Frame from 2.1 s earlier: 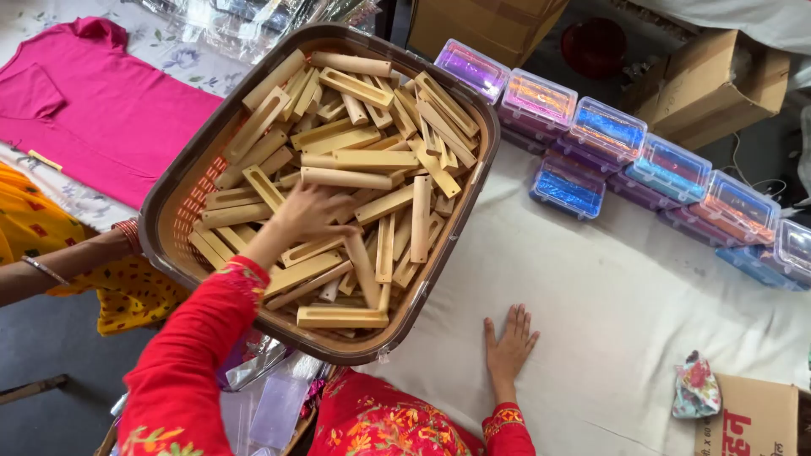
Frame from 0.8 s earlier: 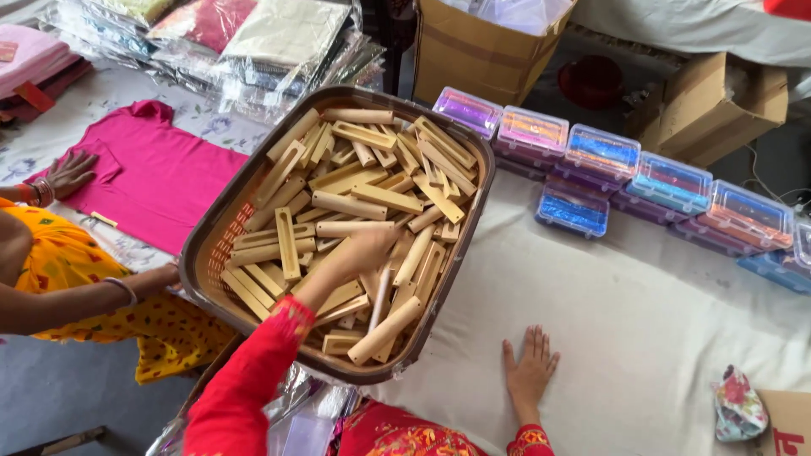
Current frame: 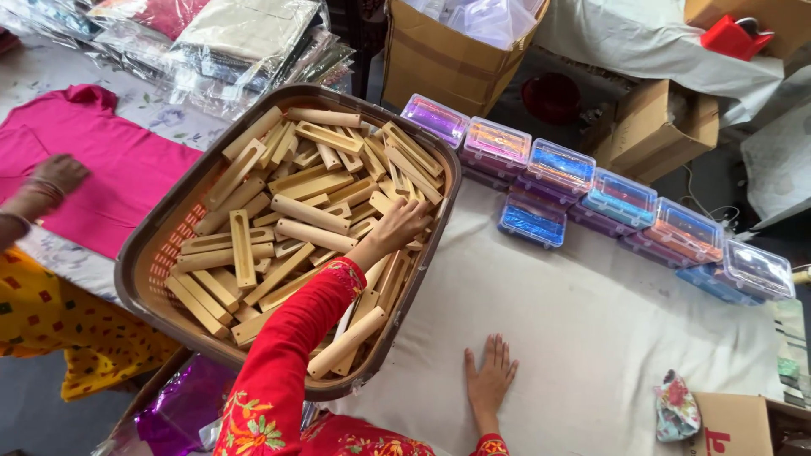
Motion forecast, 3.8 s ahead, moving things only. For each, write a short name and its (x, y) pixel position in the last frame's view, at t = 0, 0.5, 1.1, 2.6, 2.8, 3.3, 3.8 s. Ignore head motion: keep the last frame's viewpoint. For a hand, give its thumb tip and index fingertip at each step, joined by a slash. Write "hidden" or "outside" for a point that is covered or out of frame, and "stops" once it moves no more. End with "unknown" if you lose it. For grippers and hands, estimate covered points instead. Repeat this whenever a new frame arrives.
slotted wooden block: hidden (362, 224) (406, 244) (492, 417) (503, 387) (502, 343) (513, 328)
slotted wooden block: hidden (379, 236) (424, 226) (502, 417) (517, 389) (512, 337) (524, 322)
left hand: (418, 228)/(430, 218) (376, 227)/(369, 208) (405, 258)/(403, 236) (506, 395)/(474, 369) (476, 404)/(471, 385) (426, 408)/(424, 394) (425, 387)/(427, 377)
right hand: (467, 350)/(494, 334) (468, 349)/(494, 331) (466, 345)/(493, 329) (510, 393)/(489, 385) (513, 366)/(499, 363) (496, 348)/(515, 322) (505, 330)/(532, 312)

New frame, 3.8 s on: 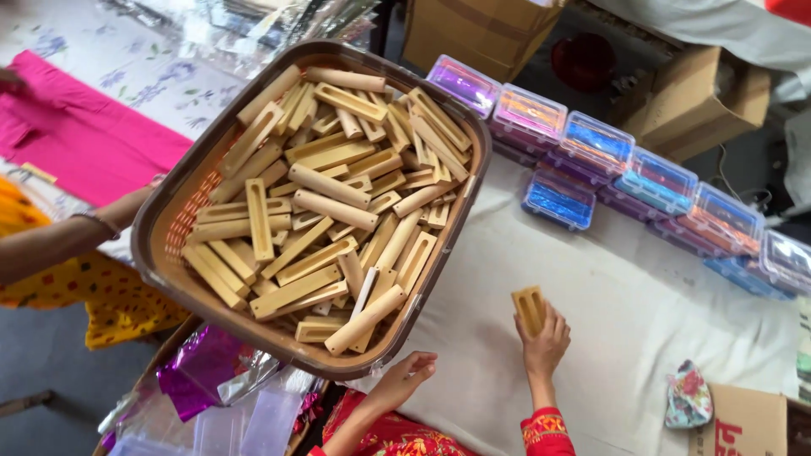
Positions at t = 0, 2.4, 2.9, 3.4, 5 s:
slotted wooden block: (526, 315) (494, 304) stops
slotted wooden block: (537, 310) (514, 311) stops
floral cloth rag: (688, 396) (688, 396) (688, 396) (683, 389) (607, 449)
right hand: (516, 316)/(547, 301) (529, 435)/(554, 410) (566, 421)/(588, 395) (659, 400)/(693, 385) (596, 455)/(607, 449)

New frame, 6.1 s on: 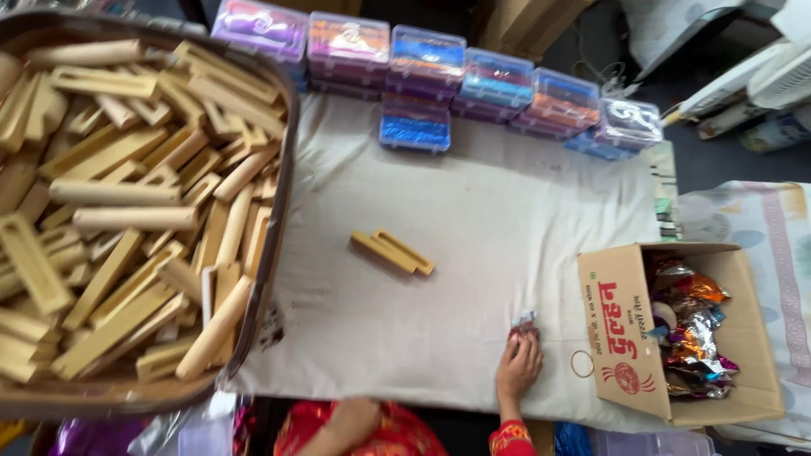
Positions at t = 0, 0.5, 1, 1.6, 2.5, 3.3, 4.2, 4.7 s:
slotted wooden block: (383, 252) (383, 252) (389, 264) (441, 300) (433, 299) stops
floral cloth rag: (525, 326) (521, 321) (519, 320) (502, 298) (455, 282) (417, 305) (456, 284) (446, 289)
left hand: (374, 418)/(369, 419) (364, 300)/(373, 290) (368, 275)/(371, 256) (412, 306)/(417, 301) (404, 306)/(410, 303) stops
right hand: (511, 340)/(517, 337) (516, 336)/(522, 319) (514, 338)/(520, 321) (501, 313)/(504, 301) (468, 312)/(454, 284) (434, 327)/(419, 302) (462, 310)/(451, 286) (456, 314)/(441, 287)

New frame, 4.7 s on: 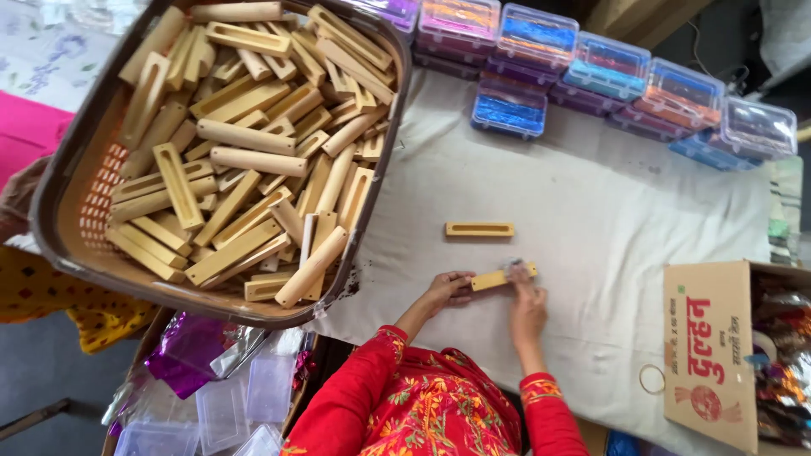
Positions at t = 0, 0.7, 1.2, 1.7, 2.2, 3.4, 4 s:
floral cloth rag: (516, 270) (519, 270) (528, 265) (531, 265) (488, 273) (523, 266) (523, 266)
right hand: (521, 297)/(511, 267) (517, 298)/(513, 273) (526, 292)/(523, 267) (527, 289)/(522, 265) (501, 299)/(491, 270) (521, 294)/(515, 269) (521, 290)/(516, 263)

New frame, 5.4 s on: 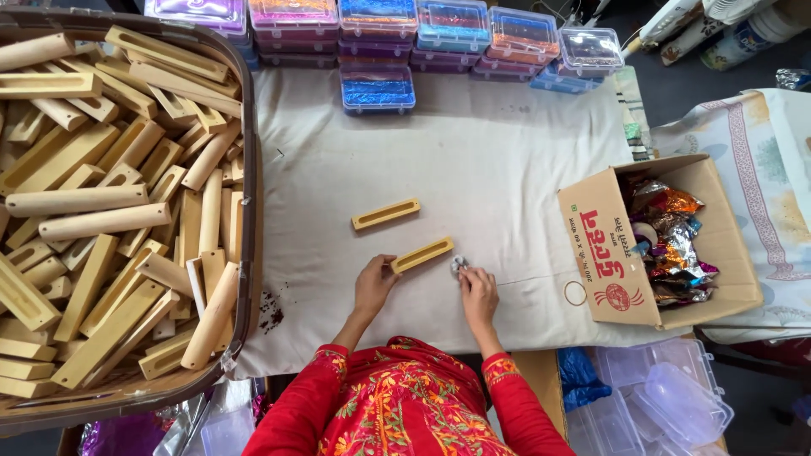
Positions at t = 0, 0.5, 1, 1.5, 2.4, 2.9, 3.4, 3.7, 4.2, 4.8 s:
slotted wooden block: (422, 255) (433, 260) (436, 259) (438, 259) (440, 259) (435, 260) (430, 261) (437, 257) stops
floral cloth rag: (459, 266) (446, 248) (421, 267) (419, 268) (423, 266) (435, 259) (450, 245) (420, 265) (413, 266) (424, 267)
left hand: (401, 276)/(394, 259) (403, 273)/(406, 264) stops
right hand: (461, 275)/(463, 267) (451, 269)/(442, 250) (426, 277)/(424, 263) (431, 277)/(425, 265) (437, 290)/(425, 261) (446, 276)/(434, 254) (455, 268)/(443, 244) (436, 285)/(419, 262) (427, 284)/(414, 263) (433, 276)/(427, 265)

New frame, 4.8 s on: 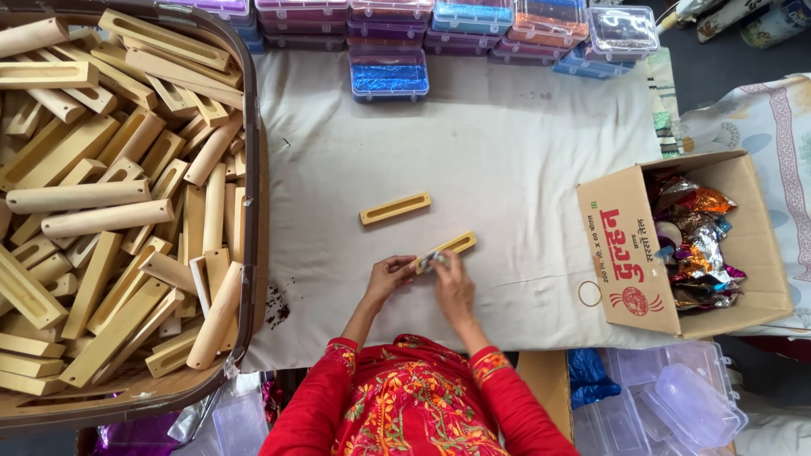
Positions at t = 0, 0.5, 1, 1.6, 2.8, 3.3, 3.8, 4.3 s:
floral cloth rag: (432, 261) (428, 264) (427, 260) (420, 259) (457, 264) (451, 256) (451, 253) (456, 241)
right hand: (441, 271)/(435, 259) (442, 284)/(432, 263) (435, 285)/(426, 260) (437, 281)/(424, 258) (460, 274)/(456, 259) (448, 278)/(444, 260) (453, 263)/(448, 250) (461, 258)/(456, 238)

